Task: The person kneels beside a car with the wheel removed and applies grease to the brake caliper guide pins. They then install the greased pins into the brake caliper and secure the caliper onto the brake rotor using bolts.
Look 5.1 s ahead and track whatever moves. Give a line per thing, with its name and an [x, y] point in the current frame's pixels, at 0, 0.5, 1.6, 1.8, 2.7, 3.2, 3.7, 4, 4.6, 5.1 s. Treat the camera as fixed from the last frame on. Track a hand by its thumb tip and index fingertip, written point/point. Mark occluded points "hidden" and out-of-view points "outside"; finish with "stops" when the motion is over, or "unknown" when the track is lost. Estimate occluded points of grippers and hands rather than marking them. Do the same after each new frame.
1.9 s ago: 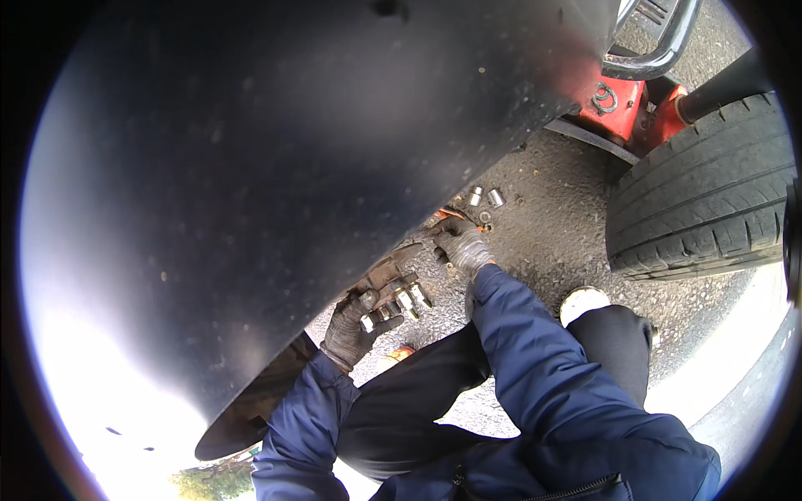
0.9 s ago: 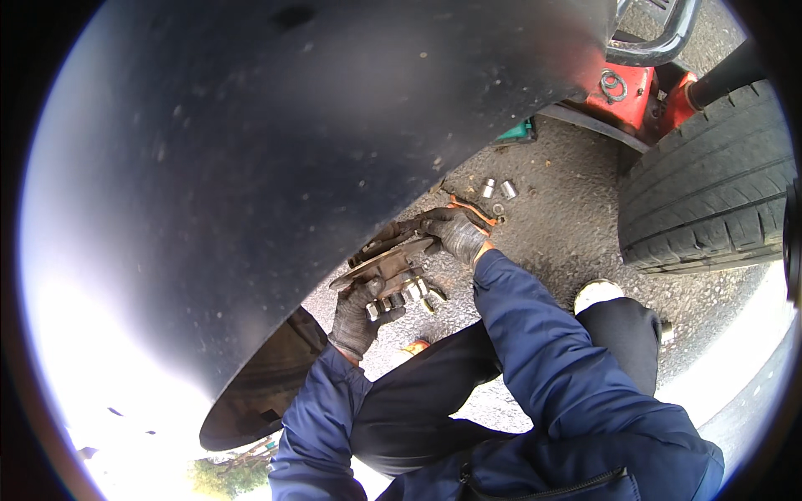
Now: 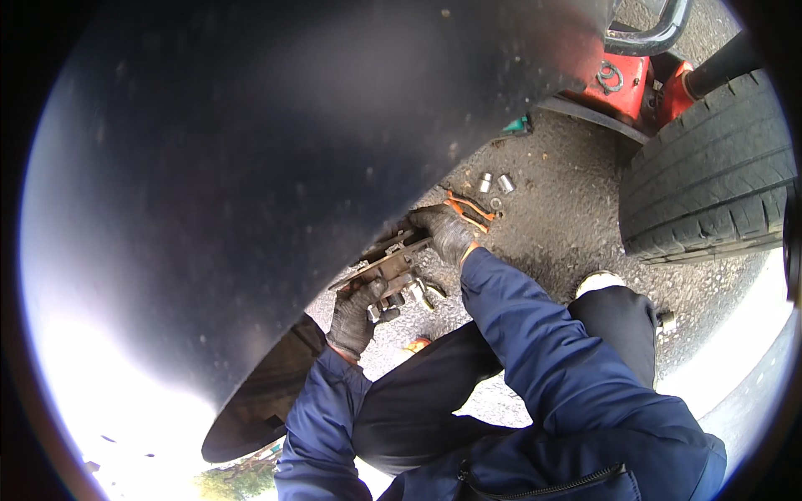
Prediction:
ball-peen hammer: [665, 326] [665, 326] [616, 314] [495, 219] [455, 227] [444, 234] [462, 235] [453, 235] [435, 245] [442, 236]
right hand: [411, 216]/[400, 220] [453, 222]/[454, 215] [624, 346]/[629, 319] [516, 268]/[519, 235] [448, 253]/[455, 248] [443, 254]/[450, 254] [448, 259]/[455, 257] [446, 261]/[452, 256] [434, 265]/[440, 261] [439, 259]/[445, 256]

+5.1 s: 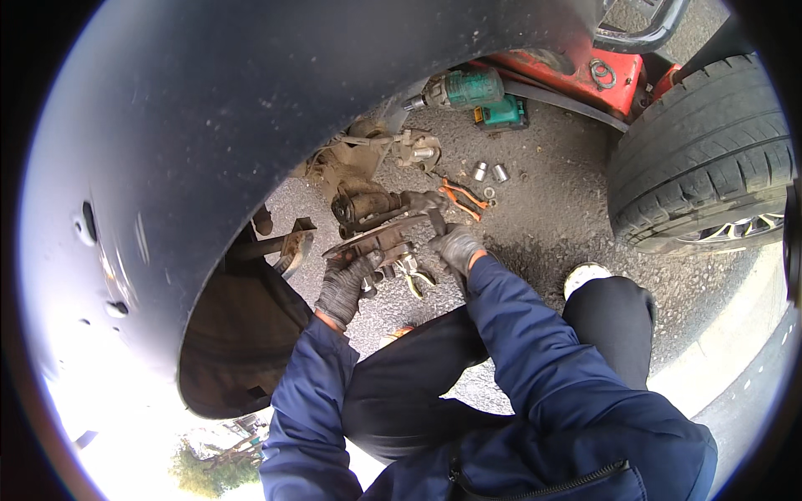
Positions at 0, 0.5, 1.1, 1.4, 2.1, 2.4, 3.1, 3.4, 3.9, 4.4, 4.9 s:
ball-peen hammer: [436, 220] [457, 217] [430, 226] [431, 225] [427, 224] [465, 221] [453, 223] [429, 229] [442, 223] [457, 231] [459, 224]

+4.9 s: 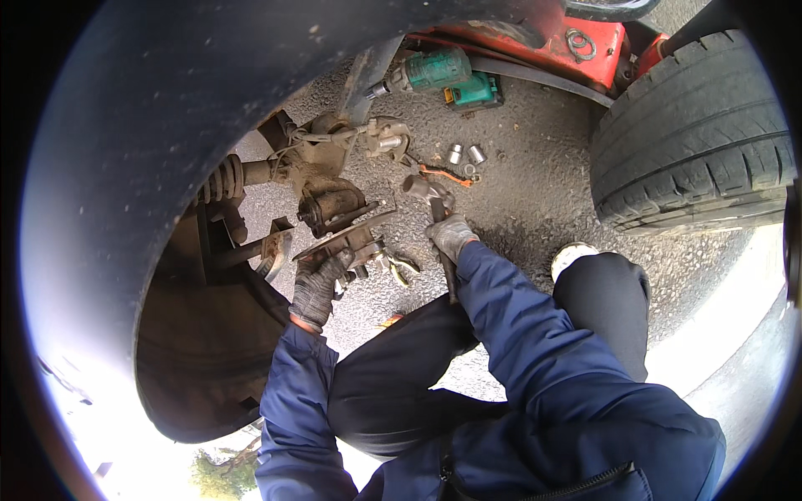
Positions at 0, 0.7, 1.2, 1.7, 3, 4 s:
ball-peen hammer: [437, 210] [402, 217] [394, 225] [457, 251] [467, 275] [481, 285]
left hand: [343, 254]/[336, 240] [348, 259]/[342, 249] [345, 253]/[340, 247] [354, 240]/[348, 237] [339, 239]/[344, 231] [341, 241]/[347, 231]
right hand: [417, 230]/[425, 227] [400, 243]/[406, 239] [400, 248]/[407, 237] [450, 265]/[457, 259] [476, 285]/[482, 272] [487, 161]/[494, 161]

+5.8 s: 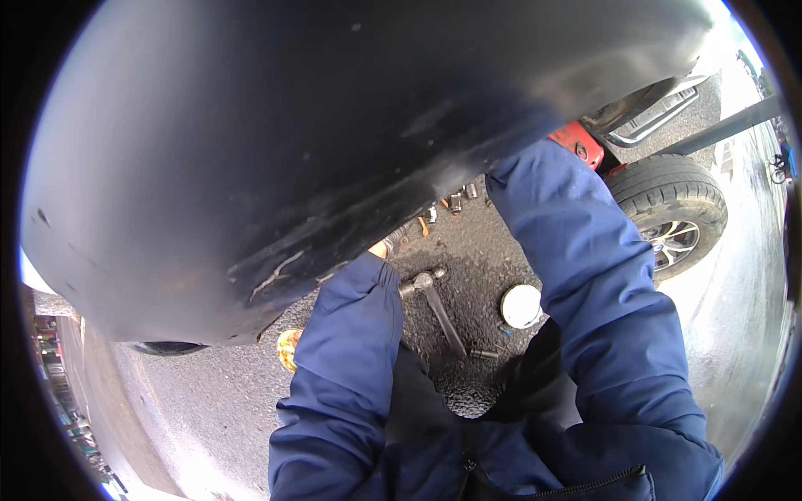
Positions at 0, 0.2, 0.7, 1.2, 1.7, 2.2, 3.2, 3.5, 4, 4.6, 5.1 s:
left hand: [433, 175]/[381, 174] [433, 178]/[386, 173] [429, 174]/[393, 170] [396, 162]/[385, 175] [401, 168]/[389, 167] [406, 167]/[387, 174] [405, 164]/[388, 175] [406, 163]/[387, 164] [407, 164]/[386, 163] [390, 106]/[365, 100] [393, 117]/[374, 115]
right hand: [407, 126]/[413, 112] [423, 105]/[420, 107] [452, 107]/[444, 99] [423, 110]/[408, 104] [411, 122]/[401, 112] [401, 116]/[422, 103] [413, 106]/[414, 100] [424, 114]/[422, 108] [417, 111]/[420, 106] [417, 112]/[408, 107] [483, 201]/[472, 193]

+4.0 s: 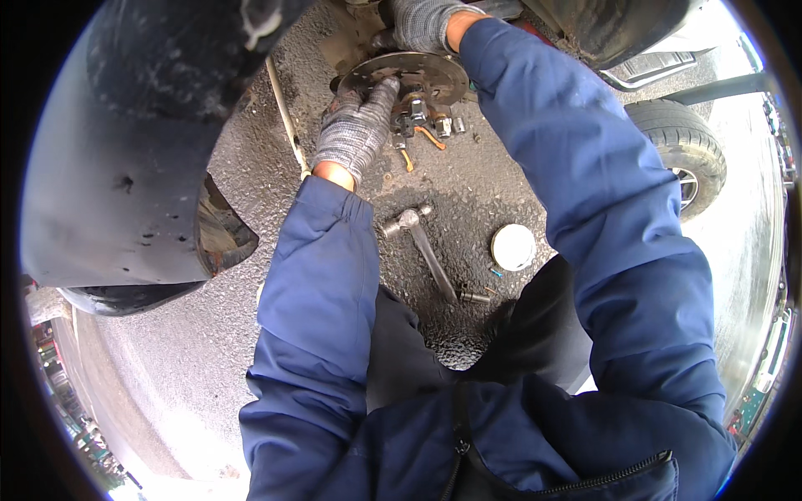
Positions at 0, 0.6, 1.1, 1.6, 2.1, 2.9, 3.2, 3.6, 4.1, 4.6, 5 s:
left hand: [391, 84]/[367, 88] [373, 26]/[346, 23] [376, 40]/[355, 41] [364, 44]/[359, 39] [361, 45]/[353, 41] [357, 43]/[350, 35] [354, 44]/[356, 36] [353, 44]/[350, 36] [358, 39]/[347, 36] [361, 42]/[345, 34] [379, 39]/[355, 38]
right hand: [402, 35]/[406, 32] [403, 34]/[392, 31] [478, 118]/[465, 109] [470, 222]/[459, 205] [467, 217]/[449, 202] [456, 227]/[438, 212] [459, 228]/[445, 214] [458, 227]/[444, 215] stops

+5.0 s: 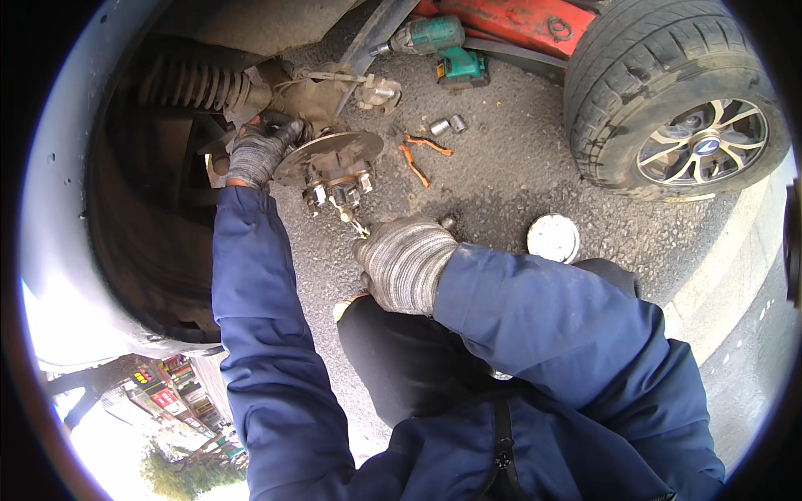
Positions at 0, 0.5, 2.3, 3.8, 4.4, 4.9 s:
round white grease tub: [553, 239] [553, 239] [553, 239] [562, 243] [630, 222] [637, 224]
left hand: [297, 123]/[288, 126] [288, 130]/[272, 135] [300, 125]/[281, 123] [288, 119]/[287, 119] [287, 130]/[286, 120] [298, 125]/[284, 131]
right hand: [376, 279]/[380, 265] [376, 278]/[380, 262] [383, 266]/[379, 257] [576, 265]/[574, 210] [618, 248]/[643, 201] [630, 238]/[652, 207]

